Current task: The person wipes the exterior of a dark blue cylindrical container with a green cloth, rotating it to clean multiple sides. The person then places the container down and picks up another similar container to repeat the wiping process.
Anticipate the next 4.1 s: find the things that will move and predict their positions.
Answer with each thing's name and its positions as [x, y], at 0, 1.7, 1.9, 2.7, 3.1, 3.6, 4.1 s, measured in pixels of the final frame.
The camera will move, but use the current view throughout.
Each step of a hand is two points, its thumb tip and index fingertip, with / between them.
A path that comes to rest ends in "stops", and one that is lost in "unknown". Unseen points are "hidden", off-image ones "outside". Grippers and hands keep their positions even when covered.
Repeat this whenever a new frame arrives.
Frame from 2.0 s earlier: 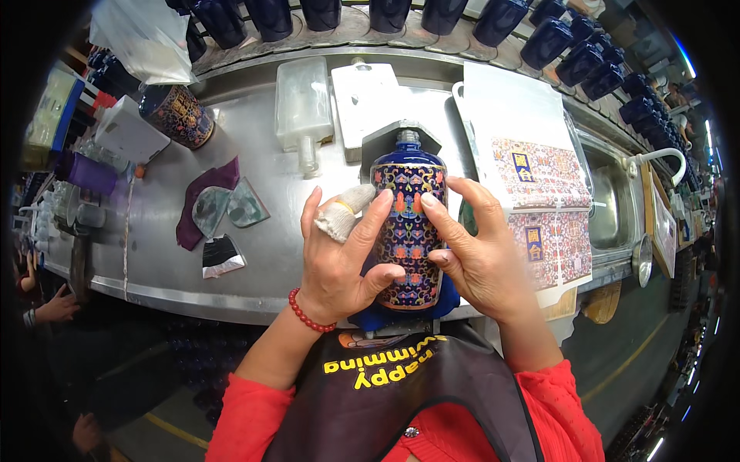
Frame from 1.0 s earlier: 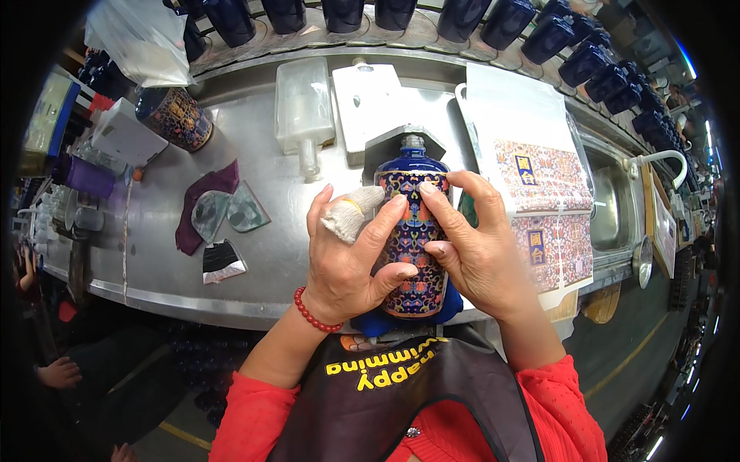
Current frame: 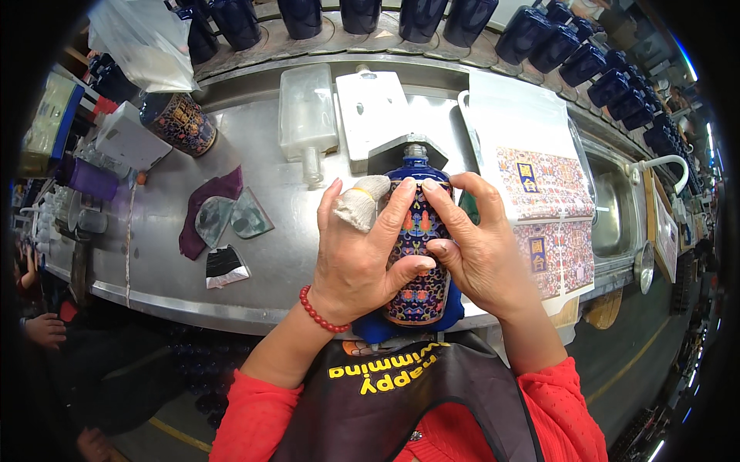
flat green squeegee: [468, 207] hidden hidden hidden [445, 193] [430, 186] [437, 298]
left hand: [436, 268]/[407, 185] [434, 262]/[406, 183] [435, 262]/[406, 181] [447, 274]/[418, 178] [432, 337]/[415, 266] [420, 312]/[378, 241] [420, 310]/[374, 239]
right hand: [431, 245]/[429, 188] [460, 216]/[431, 180] unknown

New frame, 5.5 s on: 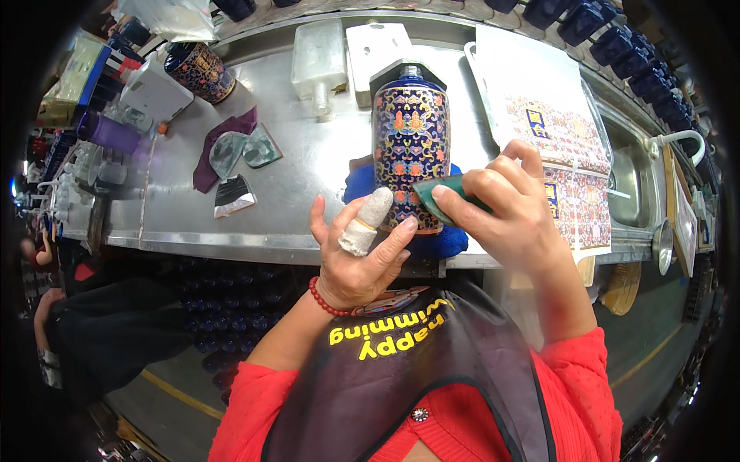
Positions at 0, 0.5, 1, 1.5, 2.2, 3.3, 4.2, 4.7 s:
flat green squeegee: [445, 196] [465, 192] [464, 191] [460, 187] [434, 189] [453, 214] [425, 245] [460, 89]
left hand: [400, 248]/[410, 221] [397, 202]/[385, 179] [400, 181]/[379, 157] [410, 244]/[412, 213] [377, 184]/[362, 149] [400, 264]/[394, 229] [416, 246]/[371, 176] [416, 240]/[368, 170]
right hand: [464, 217]/[447, 199] [465, 203]/[465, 182] [458, 200]/[461, 182] [459, 191]/[461, 175] [449, 209]/[444, 188] [452, 217]/[454, 202] [439, 250]/[427, 240] [444, 138]/[441, 111]

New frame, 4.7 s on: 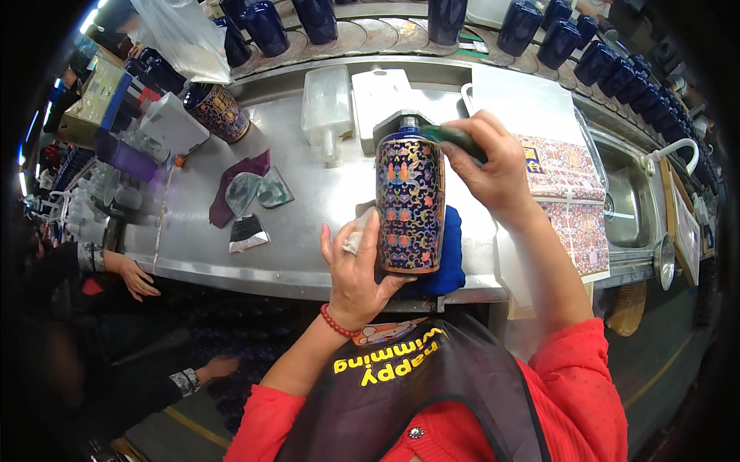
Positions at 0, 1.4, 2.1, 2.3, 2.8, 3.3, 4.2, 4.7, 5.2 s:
flat green squeegee: [451, 139] [463, 177] [465, 119] [471, 153] [472, 173] [418, 176] [453, 231] [451, 234] [415, 230]
left hand: [416, 277]/[372, 214] [416, 292]/[367, 204] [423, 207]/[412, 133] [431, 210]/[439, 156] [425, 281]/[410, 196] [421, 273]/[376, 191] [415, 263]/[402, 167] [447, 213]/[460, 158] [419, 274]/[382, 196]
right hand: [438, 185]/[434, 160] [455, 156]/[456, 154] [455, 138]/[456, 135] [466, 139]/[464, 136] [471, 163]/[465, 159] [406, 191]/[404, 173] [446, 226]/[446, 214] [445, 224]/[446, 213] [439, 249]/[427, 237]

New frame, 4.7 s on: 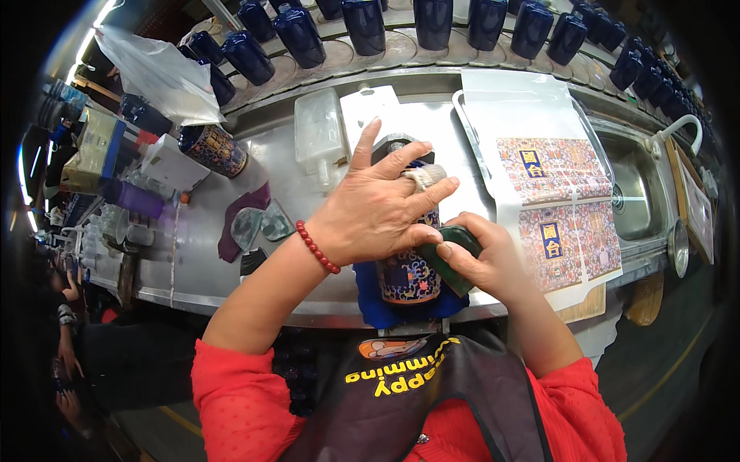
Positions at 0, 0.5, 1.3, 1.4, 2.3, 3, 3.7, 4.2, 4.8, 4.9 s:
flat green squeegee: [451, 256] [411, 259] [410, 259] [426, 156] [471, 227] [479, 227] [476, 220] [477, 224] [474, 273] [470, 272]
left hand: [442, 239]/[452, 179] [423, 297]/[377, 226] [418, 294]/[367, 229] [417, 295]/[362, 229] [417, 281]/[404, 193] [415, 255]/[405, 192] [419, 251]/[401, 171] [425, 258]/[406, 168] [428, 327]/[408, 262] [425, 313]/[413, 264]
right hand: [443, 248]/[444, 234] [438, 274]/[424, 266] [411, 270]/[411, 258] [418, 179]/[433, 164] [465, 226]/[467, 215] [475, 223]/[479, 216] [472, 218]/[476, 210] [474, 223]/[478, 212] [471, 281]/[470, 265] [468, 282]/[468, 267]

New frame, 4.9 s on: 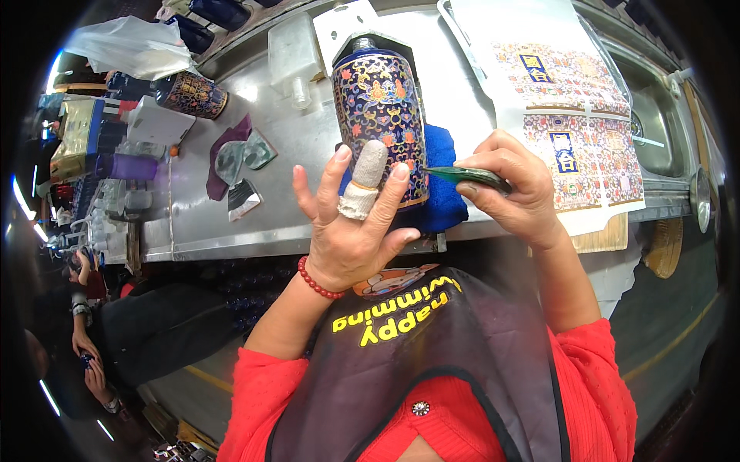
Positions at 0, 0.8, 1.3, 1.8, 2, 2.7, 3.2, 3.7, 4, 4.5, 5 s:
flat green squeegee: [465, 177] [453, 197] [453, 196] [451, 197] [451, 196] [449, 197] [451, 185] [414, 137] [397, 95] [435, 154] [440, 155]
left hand: [416, 229]/[396, 170] [380, 198]/[340, 131] [380, 199]/[337, 129] [380, 199]/[330, 124] [381, 199]/[333, 124] [382, 231]/[360, 189] [394, 223]/[405, 200] [404, 204]/[345, 143] [406, 208]/[343, 145] [407, 230]/[337, 144] [405, 211]/[378, 118]
right hand: [463, 189]/[460, 170] [448, 188]/[446, 177] [447, 188]/[447, 179] [446, 188]/[446, 179] [445, 188]/[445, 180] [445, 189]/[445, 180] [445, 180]/[448, 165] [421, 156]/[417, 140] [379, 106]/[383, 87] [428, 145]/[431, 133] [431, 145]/[438, 138]

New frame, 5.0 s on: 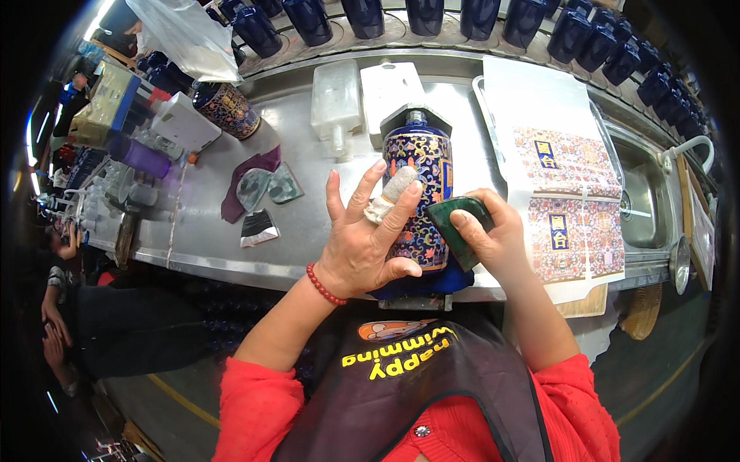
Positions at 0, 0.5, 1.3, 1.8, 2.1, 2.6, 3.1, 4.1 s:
flat green squeegee: [459, 226] [472, 232] [413, 240] [449, 132] [449, 134] [419, 294] [442, 221] [508, 208]
left hand: [429, 272]/[418, 187] [421, 216]/[430, 159] [418, 266]/[387, 209] [421, 266]/[379, 201] [417, 269]/[376, 203] [417, 265]/[377, 200] [420, 273]/[374, 199] [472, 220]/[470, 166]
right hand: [454, 217]/[459, 211] [469, 229]/[471, 223] [434, 247]/[437, 239] [439, 146]/[444, 138] [434, 148]/[435, 126] [438, 281]/[430, 274] [453, 237]/[448, 222] [508, 199]/[500, 191]

